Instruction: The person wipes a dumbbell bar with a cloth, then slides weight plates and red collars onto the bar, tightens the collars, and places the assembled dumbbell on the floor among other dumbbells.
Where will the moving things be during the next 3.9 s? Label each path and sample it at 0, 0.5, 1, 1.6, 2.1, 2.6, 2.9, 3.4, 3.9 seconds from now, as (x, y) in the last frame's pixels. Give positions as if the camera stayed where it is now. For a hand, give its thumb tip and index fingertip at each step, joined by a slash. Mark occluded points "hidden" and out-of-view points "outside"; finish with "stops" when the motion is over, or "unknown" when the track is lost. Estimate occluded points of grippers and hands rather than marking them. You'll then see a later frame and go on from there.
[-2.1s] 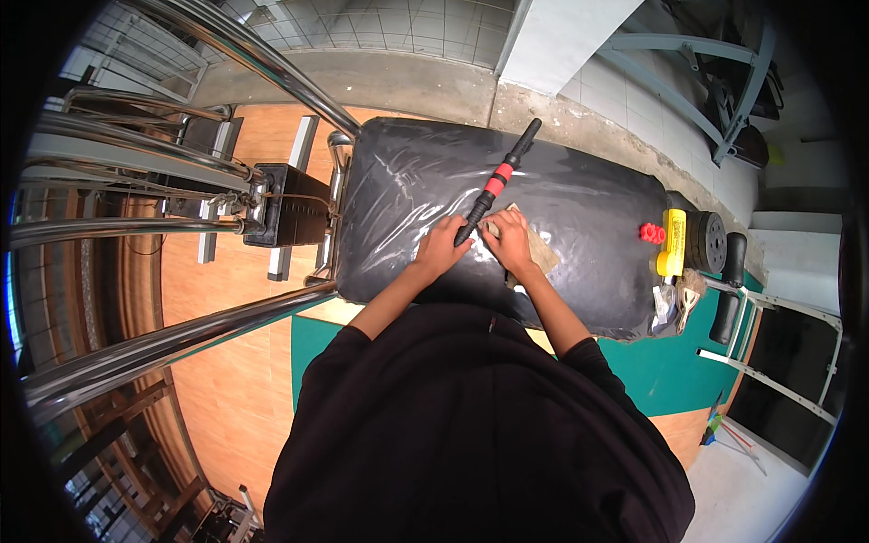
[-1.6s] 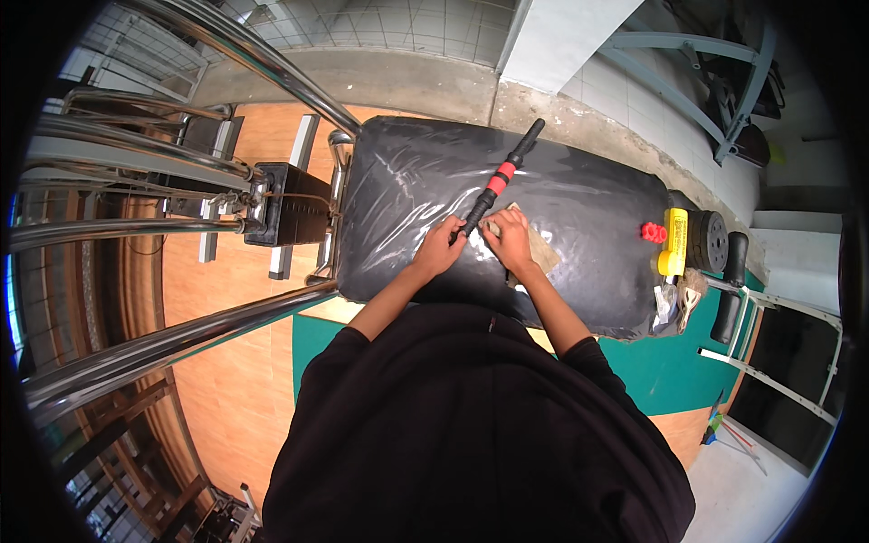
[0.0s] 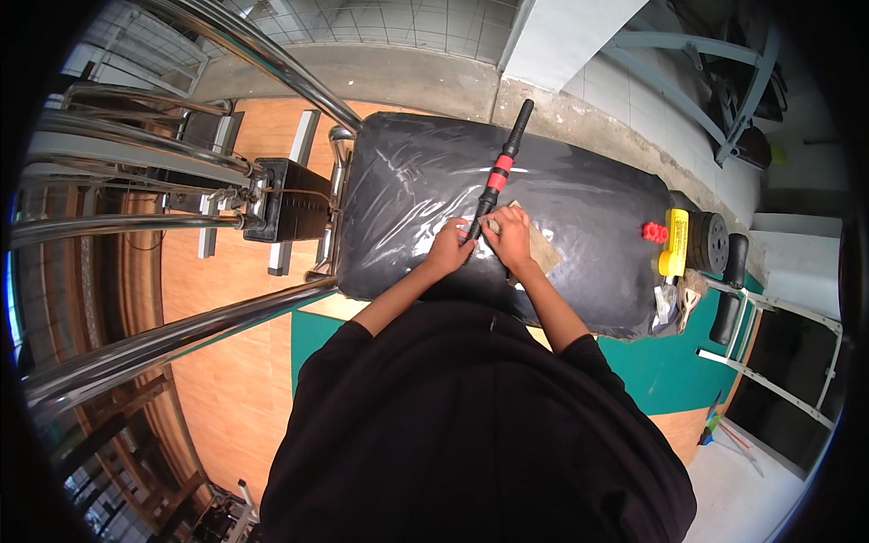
black dumbbell bar with red grip: (500, 172) (506, 180) (503, 183) (501, 177) (505, 179) (506, 181) (508, 179) (511, 183) (516, 181)
right hand: (484, 224)/(487, 219) (490, 223)/(494, 216) (488, 221)/(491, 215) (489, 212)/(498, 211) (492, 211)/(500, 211) (493, 212)/(500, 211) (494, 210)/(501, 209) stops

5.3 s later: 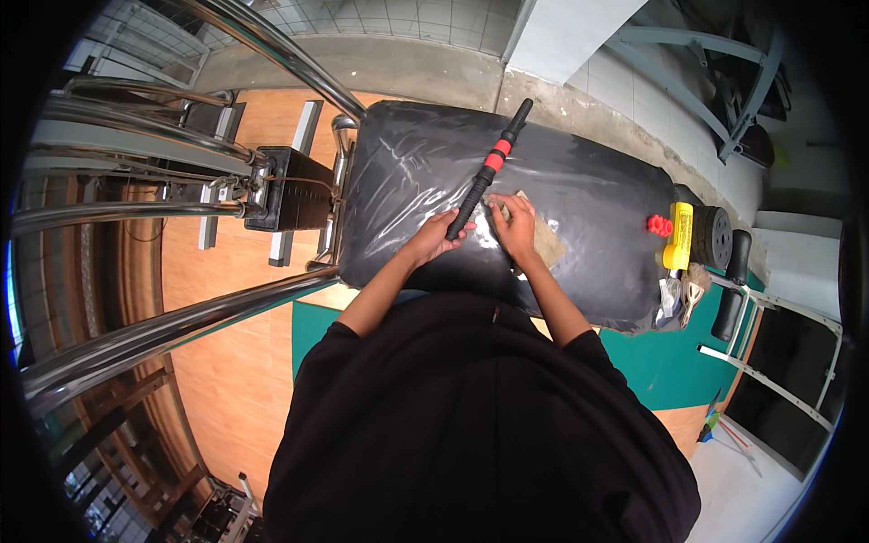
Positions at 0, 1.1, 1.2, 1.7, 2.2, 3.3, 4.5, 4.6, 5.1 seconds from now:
left hand: (456, 207)/(469, 214) (449, 212)/(469, 215) (449, 212)/(469, 216) (449, 213)/(470, 216) (451, 213)/(472, 219) (456, 214)/(465, 221) (472, 224)/(471, 225) stops
right hand: (491, 205)/(493, 198) (475, 212)/(479, 207) (475, 213)/(478, 207) (474, 214)/(478, 209) (476, 210)/(480, 208) (477, 212)/(481, 210) (484, 215)/(487, 210) stops

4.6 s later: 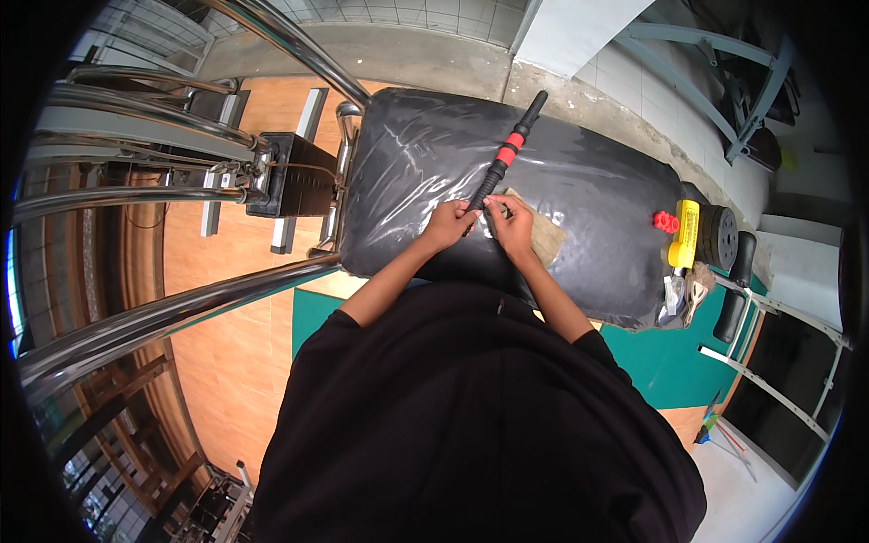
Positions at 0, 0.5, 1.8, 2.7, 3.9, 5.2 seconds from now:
left hand: (479, 214)/(475, 210) (478, 220)/(471, 200) (475, 220)/(476, 220) (468, 224)/(467, 205) (446, 206)/(461, 211) (444, 207)/(466, 213)

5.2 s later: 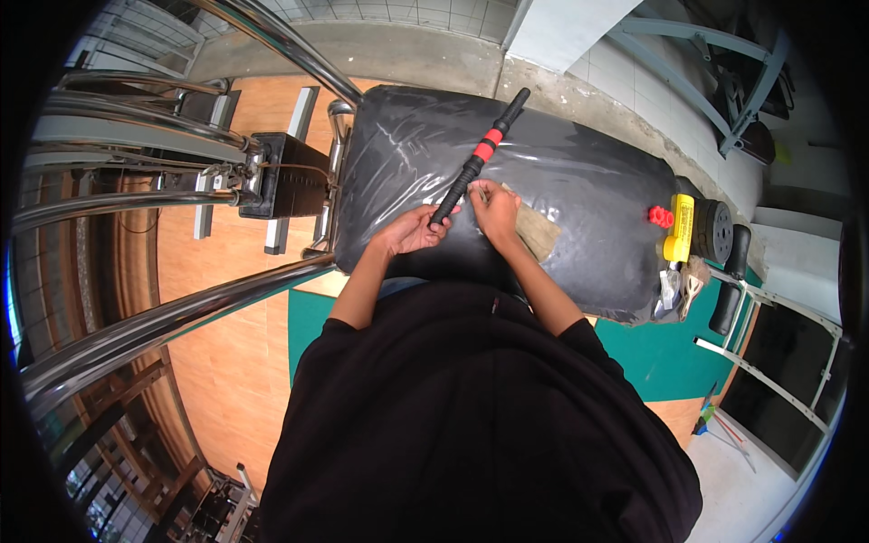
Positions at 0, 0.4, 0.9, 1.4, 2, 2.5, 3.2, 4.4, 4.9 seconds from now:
black dumbbell bar with red grip: (489, 144) (490, 145) (486, 152) (535, 225) (422, 268) (401, 261) (330, 251) (305, 278) (334, 252)
beige cloth: (532, 228) (532, 226) (509, 221) (509, 221) (501, 214) (631, 235) (579, 163) (393, 203) (437, 145)
left hand: (438, 206)/(460, 211) (442, 207)/(460, 213) (425, 202)/(445, 220) (484, 278)/(480, 283) (441, 288)/(434, 298) (417, 289)/(411, 303) (354, 274)/(349, 285) (330, 297)/(328, 311) (348, 281)/(341, 282)
right hand: (469, 189)/(474, 188) (471, 184)/(477, 182) (500, 180)/(502, 178) (532, 230)/(531, 218) (492, 228)/(501, 205) (606, 236)/(624, 221) (577, 160)/(578, 160) (391, 207)/(404, 206) (479, 112)/(462, 121)

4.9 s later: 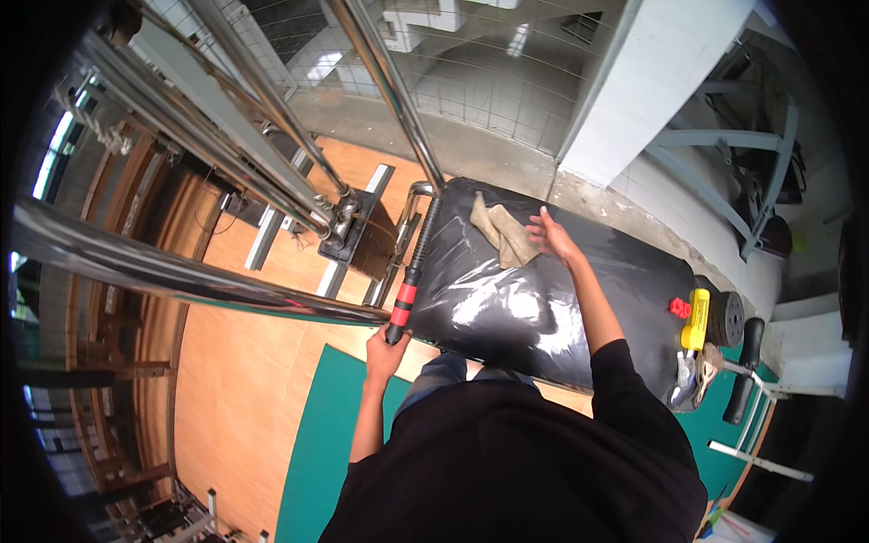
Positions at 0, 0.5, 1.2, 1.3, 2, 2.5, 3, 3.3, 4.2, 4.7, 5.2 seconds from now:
black dumbbell bar with red grip: (403, 304) (526, 316) (558, 304) (557, 307) (572, 306) (571, 310) (577, 312) (580, 312) (548, 307) (583, 309) (590, 312)
black weight plate: (732, 319) (732, 319) (732, 319) (732, 319) (732, 319) (730, 316) (737, 314) (747, 326) (643, 315) (638, 317) (629, 318)
left hand: (410, 332)/(401, 333) (515, 332)/(497, 321) (558, 324)/(567, 293) (569, 330)/(575, 297) (604, 314)/(602, 300) (598, 319)/(597, 309) (606, 329)/(596, 310) (606, 334)/(600, 304) (563, 320)/(564, 299) (597, 298)/(593, 287) (602, 302)/(596, 297)
right hand: (542, 210)/(525, 218) (651, 367)/(624, 333) (630, 458)/(616, 442) (627, 461)/(614, 447) (674, 411)/(668, 406) (704, 327)/(724, 317) (722, 327)/(738, 318) (754, 326)/(748, 322) (641, 314)/(653, 309) (638, 315)/(639, 309) (674, 338)/(676, 322)

